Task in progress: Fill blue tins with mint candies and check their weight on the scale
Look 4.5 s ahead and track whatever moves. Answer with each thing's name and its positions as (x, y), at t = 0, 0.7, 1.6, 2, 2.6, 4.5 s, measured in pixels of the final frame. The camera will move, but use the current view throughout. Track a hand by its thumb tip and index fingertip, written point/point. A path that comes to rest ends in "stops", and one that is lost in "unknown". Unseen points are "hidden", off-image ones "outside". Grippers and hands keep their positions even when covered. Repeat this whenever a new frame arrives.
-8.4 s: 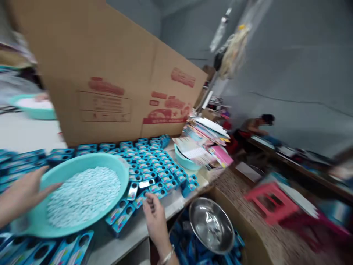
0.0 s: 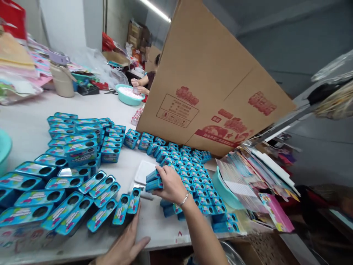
white digital scale: (144, 179) (144, 176) (141, 201) stops
pair of blue tins: (154, 180) (153, 153) (150, 153) (150, 163) (145, 192) (149, 174)
blue tin with round opening: hidden (95, 217) (95, 217) (95, 217) (95, 217) (100, 235)
left hand: (143, 236)/(137, 207) (143, 182)/(128, 172) (140, 223)/(139, 198) (125, 251)/(133, 218) (125, 247)/(128, 219) (96, 246)/(91, 233)
right hand: (153, 194)/(155, 167) (149, 161)/(157, 146) (148, 161)/(152, 146) (147, 173)/(151, 154) (144, 206)/(146, 176) (148, 176)/(149, 168)

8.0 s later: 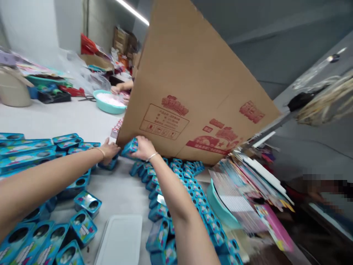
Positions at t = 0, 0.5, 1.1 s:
pair of blue tins: (130, 147) outside outside
pair of blue tins: (110, 160) (152, 185) outside
left hand: (104, 162)/(118, 151) (155, 189)/(146, 169) outside
right hand: (129, 155)/(134, 139) outside outside/(214, 257)

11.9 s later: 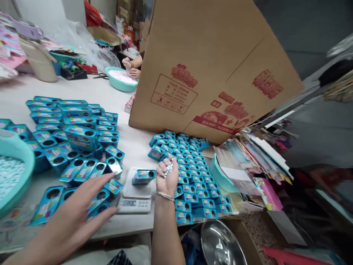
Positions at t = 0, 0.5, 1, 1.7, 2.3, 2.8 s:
blue tin with round opening: (143, 177) (152, 171) (150, 173) stops
left hand: (112, 207)/(116, 180) (153, 176)/(158, 169) (152, 178)/(156, 169) (151, 180)/(156, 167) stops

